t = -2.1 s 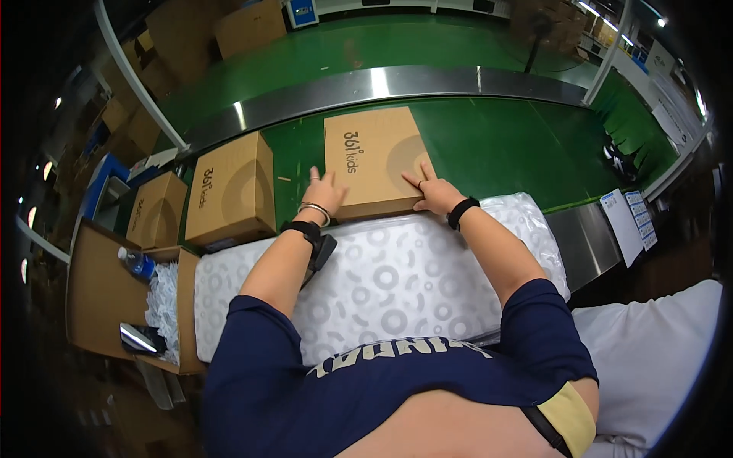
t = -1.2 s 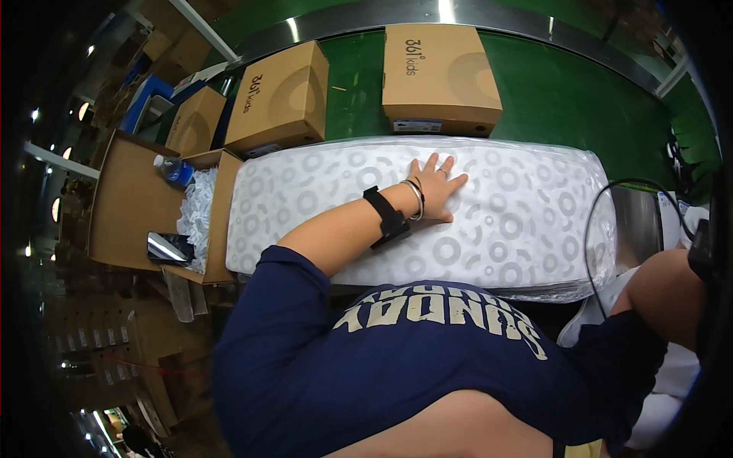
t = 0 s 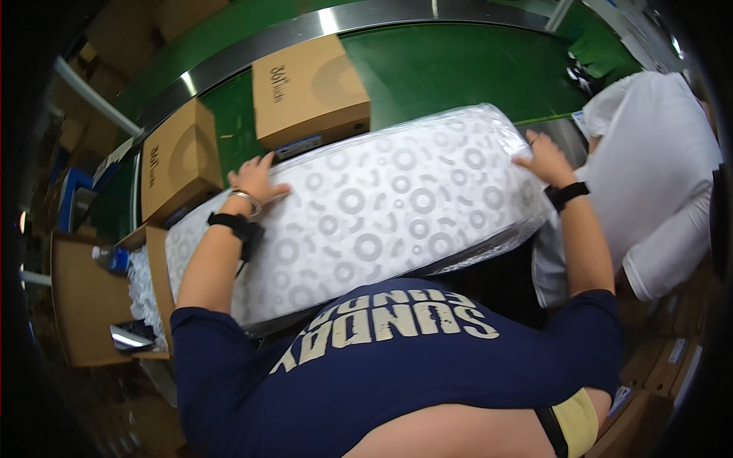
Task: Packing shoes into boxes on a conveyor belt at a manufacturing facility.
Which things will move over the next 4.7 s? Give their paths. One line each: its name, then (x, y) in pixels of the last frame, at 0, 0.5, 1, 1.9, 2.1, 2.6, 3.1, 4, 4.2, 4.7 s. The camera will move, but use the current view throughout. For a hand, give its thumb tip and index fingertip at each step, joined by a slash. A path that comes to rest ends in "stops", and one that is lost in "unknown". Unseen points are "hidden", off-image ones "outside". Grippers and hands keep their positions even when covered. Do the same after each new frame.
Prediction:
plastic-wrapped stack of patterned tissue paper: (361, 212) (372, 213) (333, 231) (295, 232) (351, 200) (510, 228) stops
left hand: (288, 192)/(271, 159) (281, 195)/(262, 174) (291, 196)/(269, 175) (251, 196)/(245, 185) (270, 255)/(296, 239) unknown
right hand: (517, 159)/(528, 133) (520, 174)/(539, 166) (537, 188)/(538, 183) (536, 183)/(540, 178) (544, 190)/(546, 186) (532, 182)/(536, 179) (518, 226)/(540, 221) (442, 342)/(443, 340) (427, 343)/(428, 342) (428, 352)/(430, 354)

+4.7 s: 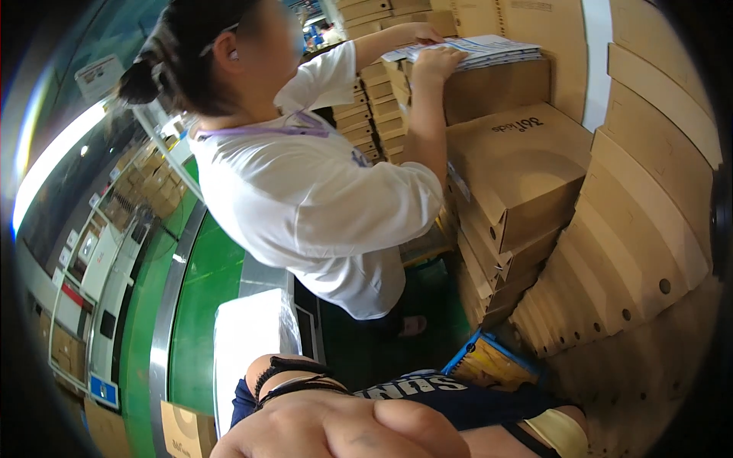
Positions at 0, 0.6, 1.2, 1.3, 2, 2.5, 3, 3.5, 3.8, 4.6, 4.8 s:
right hand: (463, 378)/(469, 374) (493, 360)/(499, 356) (501, 353)/(505, 353) (502, 353)/(506, 352) (501, 357)/(501, 360) (500, 361)/(497, 367) (497, 366)/(490, 373) (502, 366)/(493, 369) (506, 365)/(496, 368) (482, 390)/(480, 382) (414, 348)/(409, 342)

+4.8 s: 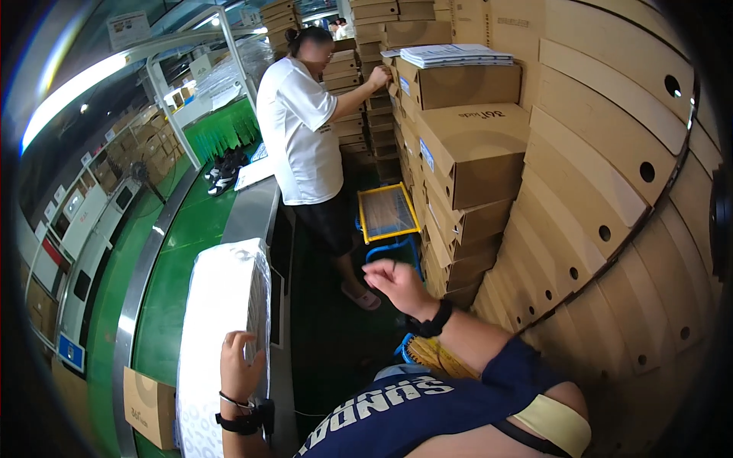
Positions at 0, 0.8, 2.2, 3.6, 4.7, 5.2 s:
left hand: (259, 359)/(247, 342) (244, 389)/(214, 376) unknown

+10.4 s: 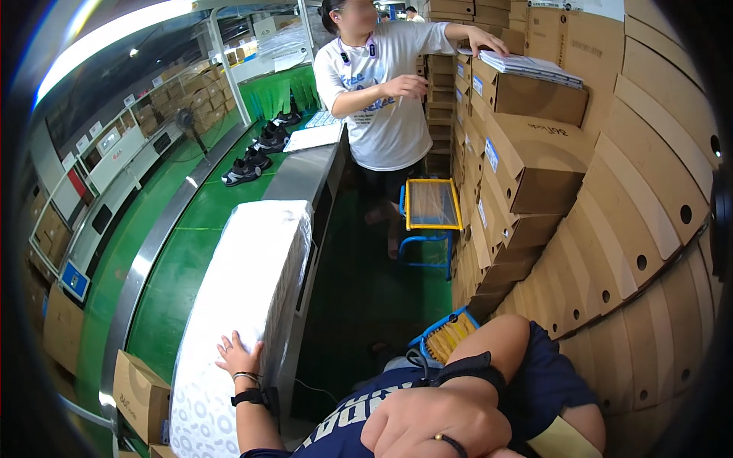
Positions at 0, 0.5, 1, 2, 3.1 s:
right hand: outside outside (455, 449)/(368, 446) (400, 378)/(373, 385) (322, 413)/(328, 410)

